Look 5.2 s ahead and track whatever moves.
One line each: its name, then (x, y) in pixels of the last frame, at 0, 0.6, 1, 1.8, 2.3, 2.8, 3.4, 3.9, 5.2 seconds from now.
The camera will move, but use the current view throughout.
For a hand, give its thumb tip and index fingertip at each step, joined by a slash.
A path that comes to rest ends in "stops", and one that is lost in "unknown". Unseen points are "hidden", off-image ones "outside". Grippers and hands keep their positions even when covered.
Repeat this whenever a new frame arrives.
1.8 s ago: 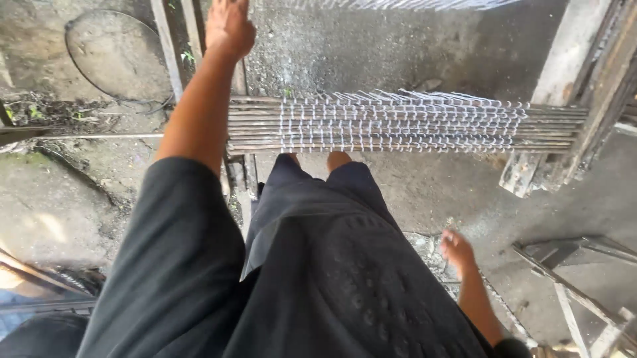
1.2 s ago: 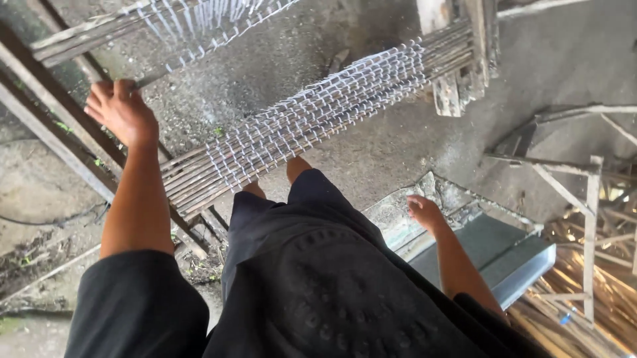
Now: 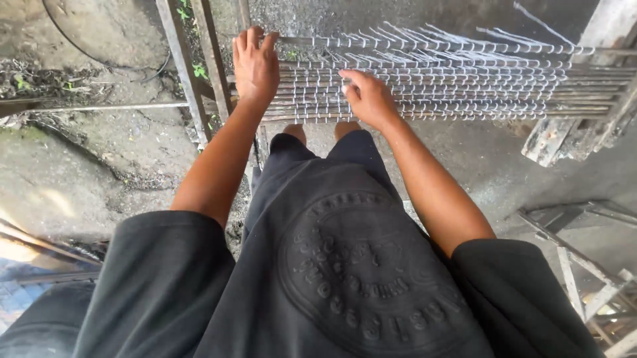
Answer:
wooden rod with white strings: (438, 46) outside outside outside outside outside outside outside outside
left hand: (263, 54)/(275, 37) outside outside outside outside outside outside outside outside
right hand: (347, 87)/(341, 71) (316, 7)/outside outside outside outside outside outside outside/(347, 0) outside/(376, 8)

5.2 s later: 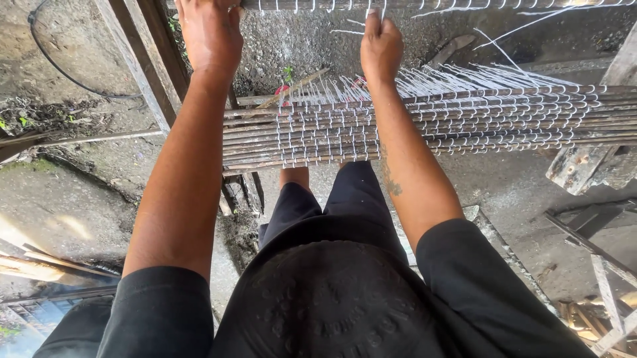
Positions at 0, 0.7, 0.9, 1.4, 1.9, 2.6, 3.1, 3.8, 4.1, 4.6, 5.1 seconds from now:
wooden rod with white strings: (418, 3) (412, 5) (411, 5) (412, 5) (407, 6) (402, 6) (404, 7) (405, 7) (407, 8) (437, 47) (437, 79)
left hand: (232, 9)/(234, 5) (233, 11)/(233, 5) (230, 12)/(231, 6) (229, 12)/(229, 6) (230, 15)/(232, 4) (229, 14)/(231, 8) (227, 16)/(231, 7) (221, 17)/(230, 7) (224, 18)/(231, 8) (236, 54)/(243, 44) (253, 90)/(254, 76)
right hand: (374, 12)/(367, 35) (415, 12)/(409, 9) (400, 21)/(393, 32) (401, 14)/(394, 33) (431, 28)/(431, 18) (428, 14)/(418, 27) (429, 15)/(427, 13) (454, 19)/(444, 33) (456, 14)/(446, 23) (514, 157)/(507, 146) (471, 205)/(467, 195)

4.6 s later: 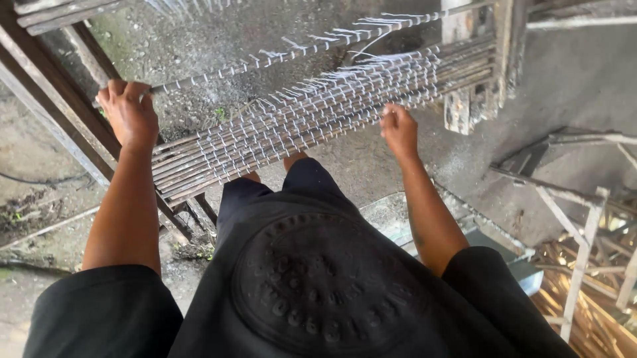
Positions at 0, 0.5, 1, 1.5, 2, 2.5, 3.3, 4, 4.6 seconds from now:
wooden rod with white strings: (304, 51) (315, 74) stops
left hand: (145, 97)/(147, 88) (169, 122)/(166, 111) (178, 150)/(167, 121) (175, 160)/(170, 119) stops
right hand: (388, 113)/(384, 107) (377, 161)/(375, 156) (357, 83)/(359, 57) (360, 77)/(358, 52) (354, 79)/(345, 57) (357, 77)/(353, 55) (384, 69)/(384, 44) (370, 75)/(364, 54) (397, 64)/(395, 41)

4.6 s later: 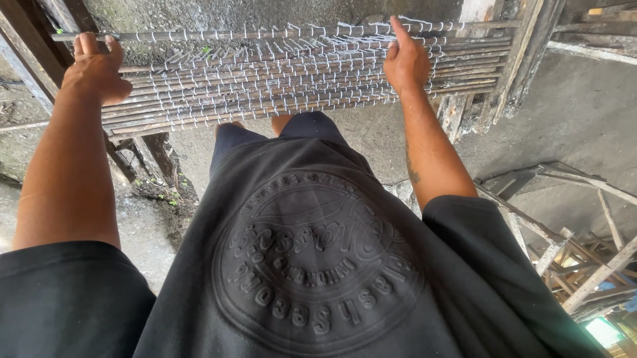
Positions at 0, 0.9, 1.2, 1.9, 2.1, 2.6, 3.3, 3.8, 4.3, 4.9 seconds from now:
wooden rod with white strings: (294, 32) (290, 31) (288, 31) (285, 31) (283, 32) stops
right hand: (395, 44)/(400, 16) (406, 44)/(414, 16) (413, 46)/(416, 16) (415, 45)/(417, 14) (415, 45)/(418, 17) (439, 45)/(449, 14) (436, 46)/(441, 16) (454, 47)/(462, 14) (458, 47)/(468, 12) (456, 44)/(459, 13)

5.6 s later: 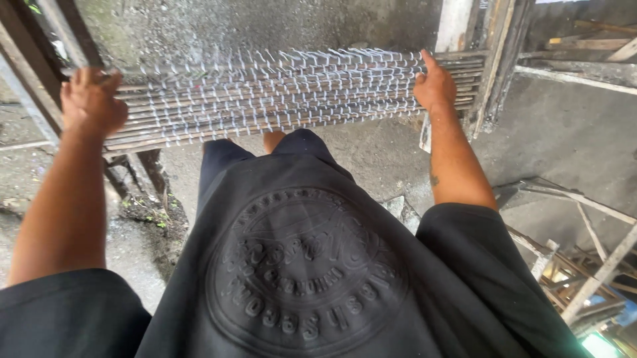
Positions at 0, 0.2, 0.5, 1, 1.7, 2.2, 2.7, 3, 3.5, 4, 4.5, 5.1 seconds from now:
wooden rod with white strings: (279, 64) (271, 69) (294, 72) stops
left hand: (116, 102)/(121, 71) (111, 98)/(111, 72) (48, 32)/outside outside outside (50, 2)/outside (70, 3)/outside outside outside (44, 2)/outside (44, 8)/outside (42, 8)/outside
right hand: (420, 75)/(425, 50) (421, 82)/(427, 59) (379, 149)/(379, 139) (332, 223)/(334, 218) (310, 170)/(312, 159) (302, 157)/(303, 146) (199, 79)/(192, 63) (157, 11)/outside outside/(128, 22) outside/(140, 5) outside/(156, 5) outside/(161, 8)

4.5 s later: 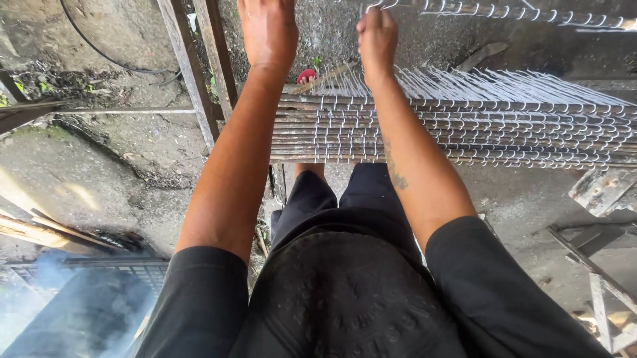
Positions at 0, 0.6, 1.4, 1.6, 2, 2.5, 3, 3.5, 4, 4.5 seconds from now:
wooden rod with white strings: (483, 10) (479, 8) (502, 14) hidden hidden hidden (493, 12) stops
left hand: (261, 26)/outside (257, 25)/outside (263, 22)/(286, 4) (263, 22)/(286, 8) (263, 27)/(287, 9) (264, 25)/(287, 3) (279, 0)/outside outside outside outside
right hand: (370, 12)/(360, 23) outside/(364, 26) (401, 12)/(389, 26) (401, 2)/(393, 28) outside/(393, 31) (395, 2)/(389, 20) (444, 20)/(433, 22) (425, 12)/(415, 33) (455, 22)/(460, 17) (455, 25)/(448, 34)

